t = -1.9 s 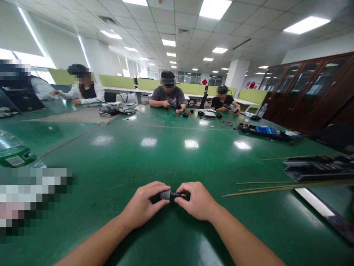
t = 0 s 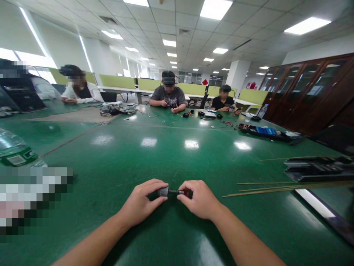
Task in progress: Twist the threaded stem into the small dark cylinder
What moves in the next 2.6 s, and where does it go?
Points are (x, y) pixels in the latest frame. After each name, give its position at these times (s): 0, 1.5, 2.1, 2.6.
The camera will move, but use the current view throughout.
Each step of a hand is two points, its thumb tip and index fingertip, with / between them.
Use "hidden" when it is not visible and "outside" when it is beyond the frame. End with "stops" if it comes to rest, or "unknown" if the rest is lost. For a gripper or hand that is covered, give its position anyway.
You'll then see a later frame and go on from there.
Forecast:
left hand: (164, 197)/(169, 187) (163, 195)/(168, 185) (163, 195)/(167, 185) (162, 192)/(164, 182)
right hand: (180, 197)/(180, 195) (182, 195)/(182, 194) (183, 195)/(182, 193) (185, 192)/(185, 190)

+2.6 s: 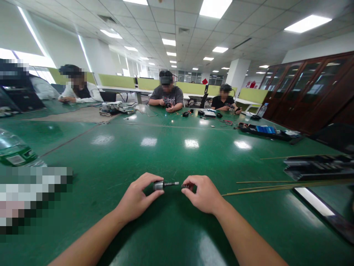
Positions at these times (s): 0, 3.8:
threaded stem with gray cylindrical head: (160, 185) (134, 179)
left hand: (161, 191)/(163, 180) (149, 185)/(146, 172)
right hand: (184, 190)/(184, 189) (181, 208)/(174, 194)

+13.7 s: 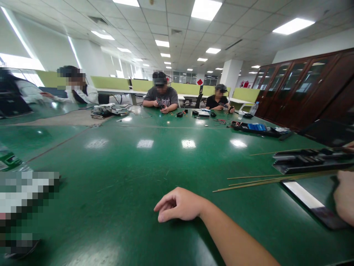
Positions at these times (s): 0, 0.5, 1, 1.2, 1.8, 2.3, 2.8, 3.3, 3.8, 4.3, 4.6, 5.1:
threaded stem with gray cylindrical head: (27, 249) (107, 207) (149, 185) (160, 179) (158, 189) stops
small dark cylinder with red markings: hidden hidden hidden (180, 185) (173, 189) stops
right hand: (160, 223)/(154, 212) (159, 224)/(154, 212) (163, 212)/(162, 205) (173, 196)/(174, 189) (168, 200)/(168, 187) (169, 194)/(167, 188) stops

